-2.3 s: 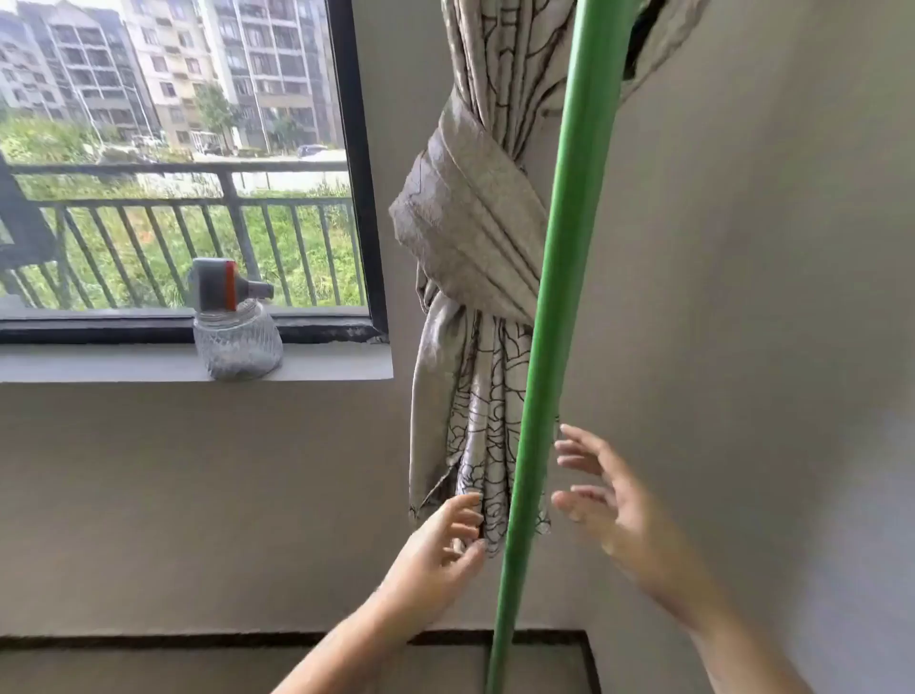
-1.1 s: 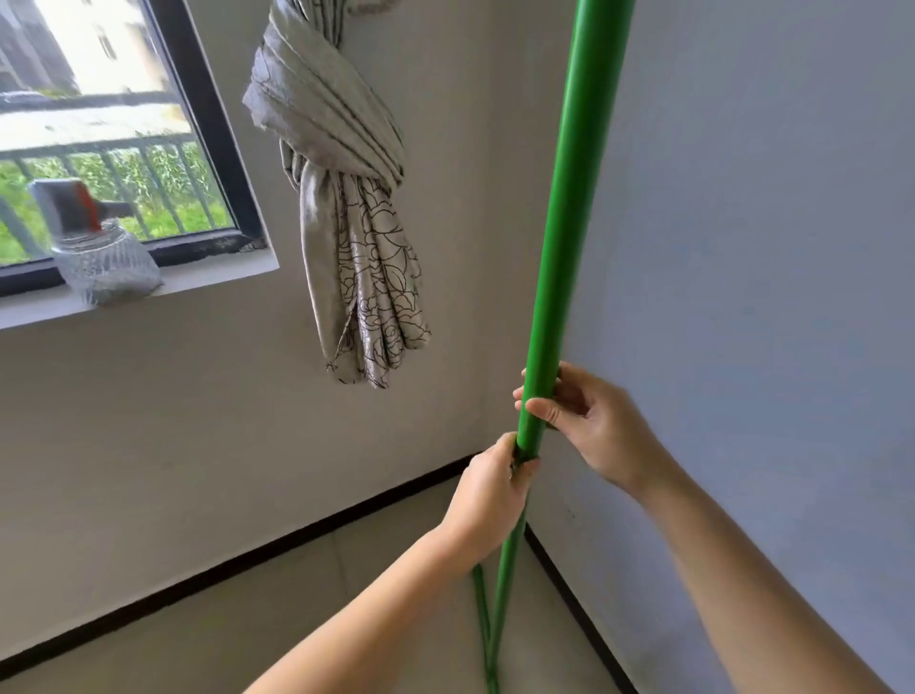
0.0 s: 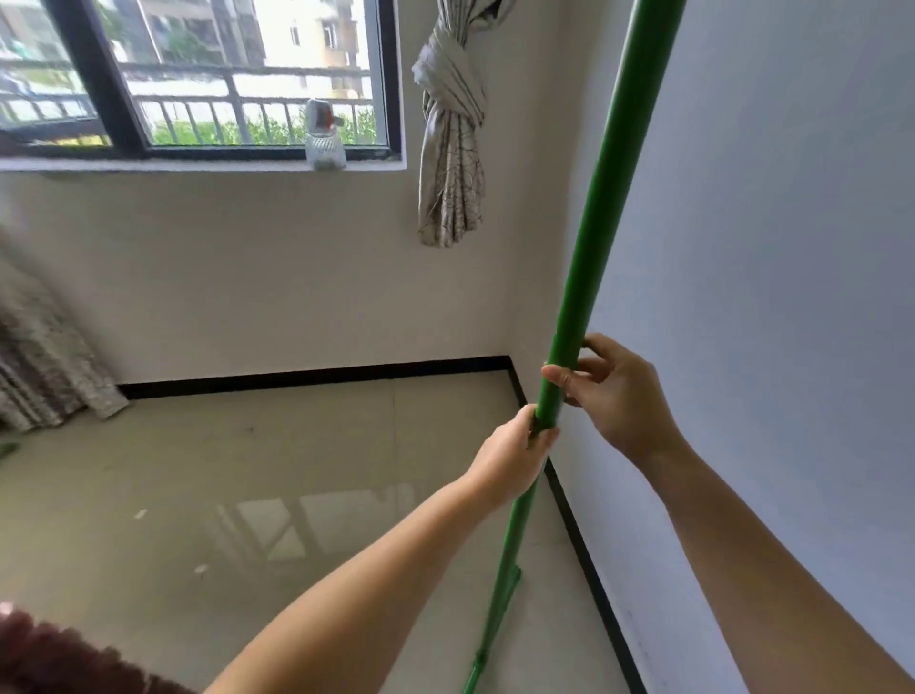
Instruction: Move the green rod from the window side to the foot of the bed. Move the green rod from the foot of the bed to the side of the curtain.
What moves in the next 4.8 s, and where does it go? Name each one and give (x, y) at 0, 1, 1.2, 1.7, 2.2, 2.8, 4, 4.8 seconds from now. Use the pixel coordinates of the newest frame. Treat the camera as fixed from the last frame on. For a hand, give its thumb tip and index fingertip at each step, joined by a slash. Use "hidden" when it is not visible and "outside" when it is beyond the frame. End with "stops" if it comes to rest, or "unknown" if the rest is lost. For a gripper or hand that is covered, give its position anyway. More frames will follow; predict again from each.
green rod with T-shaped base: (566, 351) outside outside hidden hidden hidden hidden hidden

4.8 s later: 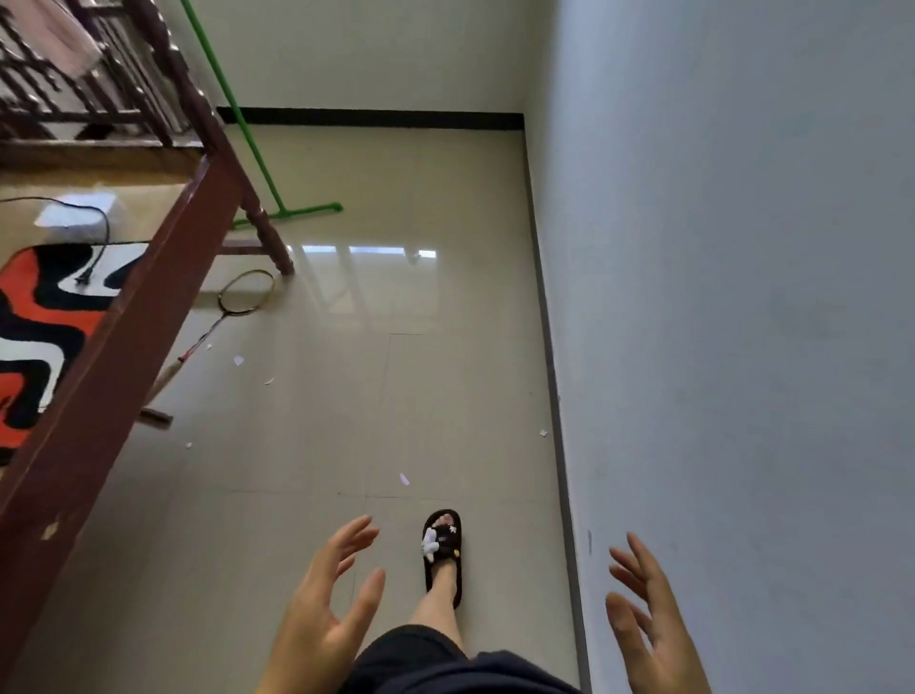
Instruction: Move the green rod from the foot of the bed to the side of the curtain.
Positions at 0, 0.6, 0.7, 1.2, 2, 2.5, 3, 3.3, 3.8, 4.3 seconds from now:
green rod with T-shaped base: (233, 107) (233, 107) (233, 107) (233, 107) (233, 107) (233, 107) (74, 34) (89, 25) (262, 3) outside
left hand: (382, 587)/(380, 526) (438, 180)/(436, 162) (443, 146)/(440, 129) (371, 40)/(363, 31) outside outside outside outside outside outside
right hand: (629, 614)/(631, 534) (572, 137)/(576, 143) (566, 100)/(570, 113) (463, 22)/(464, 21) outside outside outside outside outside outside

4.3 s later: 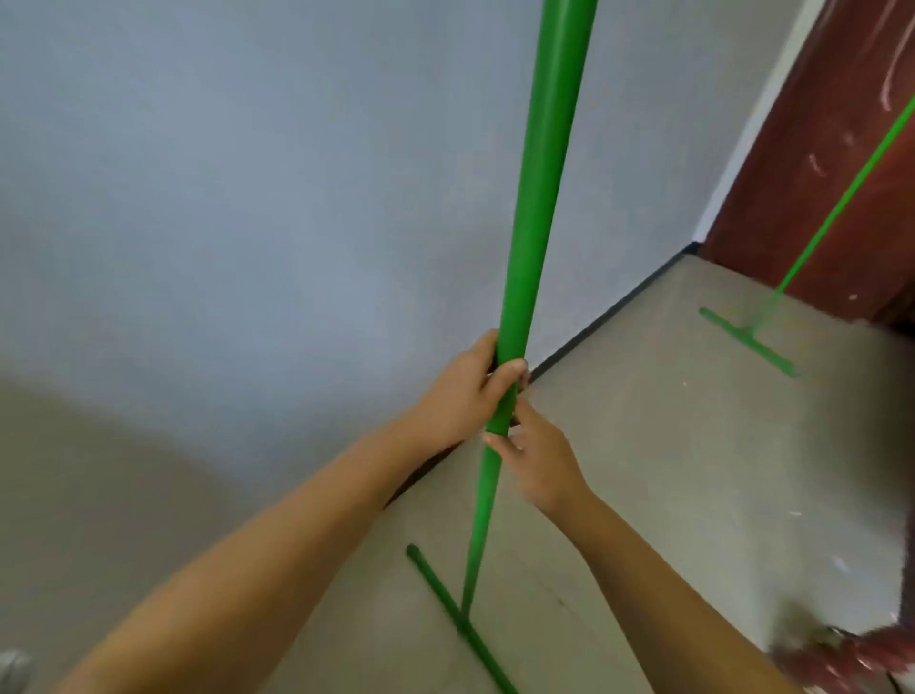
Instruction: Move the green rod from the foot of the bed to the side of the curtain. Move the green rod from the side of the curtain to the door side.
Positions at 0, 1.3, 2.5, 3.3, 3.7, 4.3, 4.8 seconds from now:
green rod with T-shaped base: (513, 336) outside outside stops
left hand: (524, 355)/(522, 356) outside outside (801, 363)/(815, 341) (848, 295)/(854, 279) (854, 211)/(866, 193) (834, 164)/(817, 156)
right hand: (485, 429)/(490, 409) outside outside outside outside outside (865, 135)/(864, 122)

